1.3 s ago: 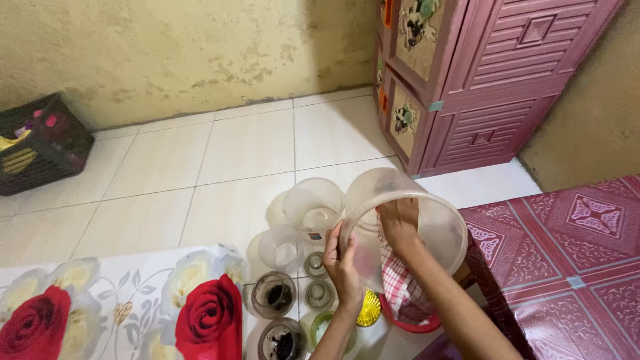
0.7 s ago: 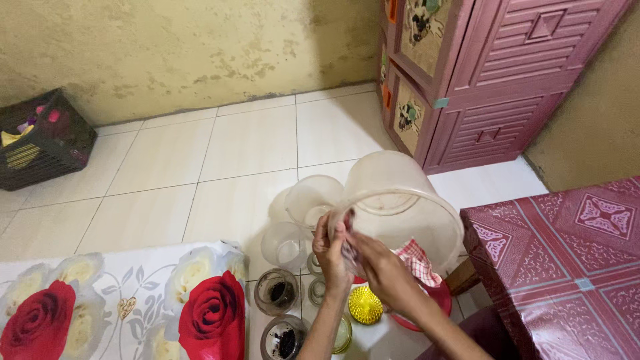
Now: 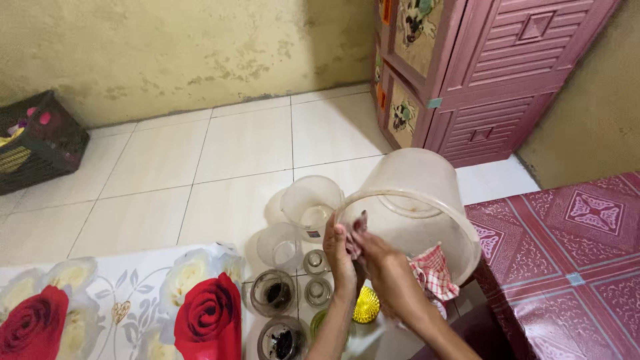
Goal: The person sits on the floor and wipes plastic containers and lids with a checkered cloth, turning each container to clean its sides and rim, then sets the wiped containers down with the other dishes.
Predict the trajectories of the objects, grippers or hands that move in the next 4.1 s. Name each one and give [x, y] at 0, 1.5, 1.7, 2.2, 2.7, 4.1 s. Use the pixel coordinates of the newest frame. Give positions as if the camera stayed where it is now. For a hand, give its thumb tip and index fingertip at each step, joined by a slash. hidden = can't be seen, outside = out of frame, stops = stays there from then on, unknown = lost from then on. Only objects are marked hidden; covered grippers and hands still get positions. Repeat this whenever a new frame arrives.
large translucent plastic container: [412, 215] [366, 192] [369, 189] [377, 194] [379, 193] [405, 226]
red and white checkered cloth: [428, 272] [383, 238] [370, 271] [365, 283] [381, 280] [397, 274]
left hand: [339, 222]/[340, 205] [360, 211]/[345, 195] [357, 207]/[341, 191] [364, 207]/[351, 191] [367, 206]/[353, 190] [361, 230]/[354, 212]
right hand: [367, 259]/[354, 234] [389, 256]/[376, 231] [367, 273]/[357, 246] [368, 269]/[357, 244] [371, 264]/[357, 243] [378, 179]/[376, 182]

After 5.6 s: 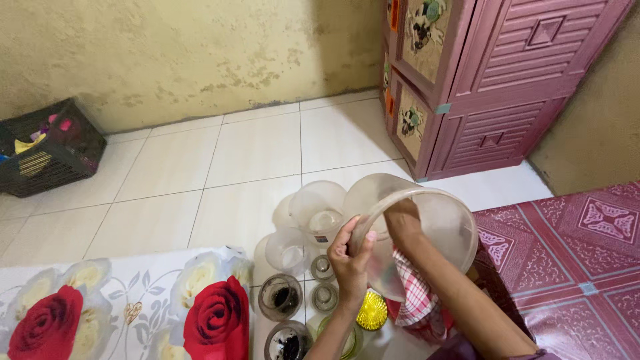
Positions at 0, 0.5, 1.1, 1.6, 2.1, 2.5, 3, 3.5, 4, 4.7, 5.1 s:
large translucent plastic container: [412, 232] [407, 229] [391, 220] [377, 209] [382, 212] [387, 201] [367, 217] [381, 204] [396, 213] [402, 212] [400, 228]
red and white checkered cloth: [414, 292] [414, 287] [412, 277] [413, 270] [375, 274] [379, 282] [366, 286] [389, 279] [401, 281] [395, 276] [393, 257]
left hand: [373, 234]/[362, 217] [367, 230]/[356, 214] [353, 219]/[342, 205] [348, 211]/[338, 198] [355, 184]/[345, 173] [384, 225]/[346, 189] [338, 220]/[353, 188] [358, 224]/[377, 194] [356, 227]/[369, 202] [348, 239]/[357, 205] [348, 246]/[340, 209]
right hand: [380, 205]/[380, 202] [376, 209]/[376, 202] [355, 253]/[346, 241] [356, 252]/[345, 236] [384, 267]/[377, 256] [379, 252]/[371, 234] [377, 261]/[382, 243] [384, 230]/[382, 208] [393, 216]/[390, 205] [381, 228]/[385, 205] [372, 198]/[362, 208]

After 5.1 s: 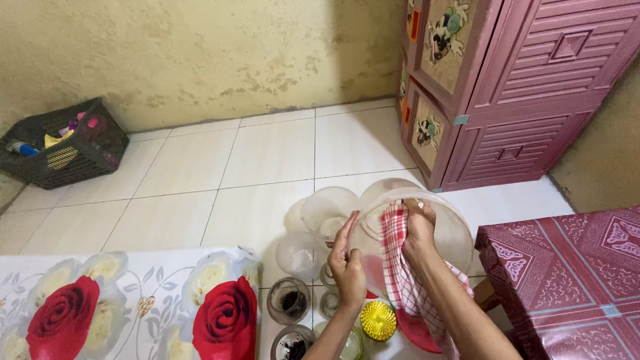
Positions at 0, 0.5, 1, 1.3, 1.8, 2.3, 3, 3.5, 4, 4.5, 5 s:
large translucent plastic container: [412, 238] [386, 231] [376, 208] [375, 206] [385, 220] [371, 260] [377, 253] [362, 228] [361, 223] [377, 242] [384, 252]
red and white checkered cloth: [404, 268] [395, 281] [402, 274] [361, 245] [379, 288] [417, 282] [419, 246] [406, 290] [395, 282] [419, 286] [420, 302]
left hand: [359, 254]/[353, 216] [343, 247]/[359, 213] [336, 233]/[351, 207] [337, 232]/[347, 200] [345, 210]/[335, 179] [368, 247]/[344, 239] [380, 252]/[355, 245] [388, 247]/[362, 240] [389, 244]/[365, 241] [389, 248]/[359, 241] [379, 246]/[350, 241]
right hand: [384, 207]/[374, 216] [392, 222]/[384, 208] [351, 254]/[341, 237] [356, 277]/[355, 254] [381, 281]/[384, 257] [438, 236]/[425, 235] [411, 232]/[408, 221] [398, 233]/[394, 224] [402, 242]/[389, 231] [415, 225]/[410, 211] [409, 231]/[396, 219]

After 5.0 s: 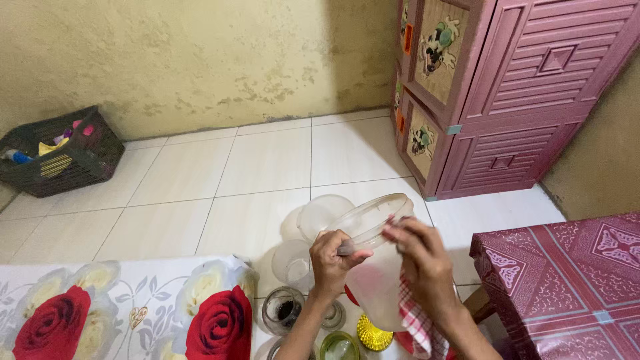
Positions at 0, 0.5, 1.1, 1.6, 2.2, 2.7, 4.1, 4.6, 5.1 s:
large translucent plastic container: [380, 260] [369, 283] [364, 287] [371, 222] [381, 235] [401, 242] [389, 231] [381, 233] [381, 240]
red and white checkered cloth: [416, 310] [413, 312] [424, 307] [407, 292] [411, 272] [409, 298] [408, 294] [412, 294] [433, 287]
left hand: [375, 254]/[346, 249] [346, 234]/[332, 249] [323, 232]/[320, 250] [381, 267]/[373, 254] [391, 263]/[378, 262] [391, 273]/[385, 275] [396, 275]/[389, 278] [397, 280]/[386, 281] [392, 293]/[391, 293]
right hand: [404, 238]/[392, 227] [406, 250]/[392, 235] [416, 250]/[404, 227] [401, 260]/[388, 244] [405, 233]/[411, 230] [407, 232]/[420, 225] [410, 213]/[417, 209] [413, 207]/[420, 207] [416, 195]/[418, 203]

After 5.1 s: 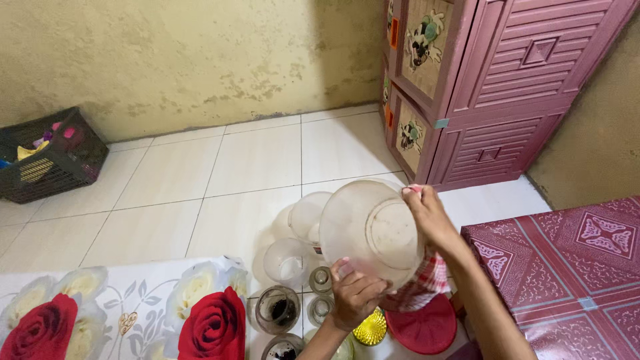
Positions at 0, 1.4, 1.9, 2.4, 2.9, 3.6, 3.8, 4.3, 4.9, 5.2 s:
large translucent plastic container: [372, 236] [382, 226] [369, 215] [369, 216] [363, 220] [373, 221] [375, 216] [377, 220] [367, 225] [370, 227]
red and white checkered cloth: [424, 280] [395, 299] [387, 284] [395, 296] [391, 287] [395, 281] [381, 237] [401, 280] [404, 282] [405, 283]
left hand: [385, 288]/[383, 288] [389, 258]/[391, 227] [382, 252]/[380, 221] [387, 257]/[384, 224] [391, 259]/[389, 224] [392, 263]/[389, 220] [386, 257]/[382, 211] [386, 279]/[392, 232] [381, 289]/[400, 245] [382, 289]/[403, 254]
right hand: [406, 189]/[407, 197] [386, 235]/[398, 223] [381, 227]/[392, 212] [385, 229]/[396, 213] [388, 230]/[395, 214] [391, 227]/[399, 218] [384, 267]/[383, 240] [387, 218]/[398, 205] [395, 214]/[400, 210] [400, 216]/[404, 211]

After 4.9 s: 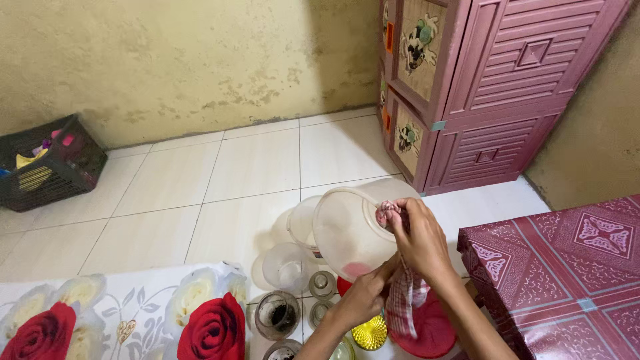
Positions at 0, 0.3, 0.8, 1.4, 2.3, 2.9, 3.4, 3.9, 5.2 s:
large translucent plastic container: [366, 228] [369, 229] [371, 236] [375, 241] [371, 238] [372, 227] [370, 233] [376, 239] [357, 242]
red and white checkered cloth: [404, 285] [405, 286] [407, 286] [410, 288] [396, 279] [399, 298] [410, 279] [400, 275] [383, 286]
left hand: [381, 292]/[399, 248] [382, 292]/[402, 256] [386, 295]/[403, 282] [391, 306]/[413, 273] [354, 250]/[368, 227] [363, 258]/[378, 253] [356, 253]/[371, 247] [352, 258]/[358, 260] [295, 230]/[303, 243]
right hand: [393, 216]/[399, 212] [398, 219]/[403, 213] [400, 215]/[405, 209] [398, 221]/[401, 208] [411, 214]/[416, 209] [373, 234]/[369, 215] [364, 241]/[356, 212] [353, 254]/[343, 224] [381, 245]/[382, 230]

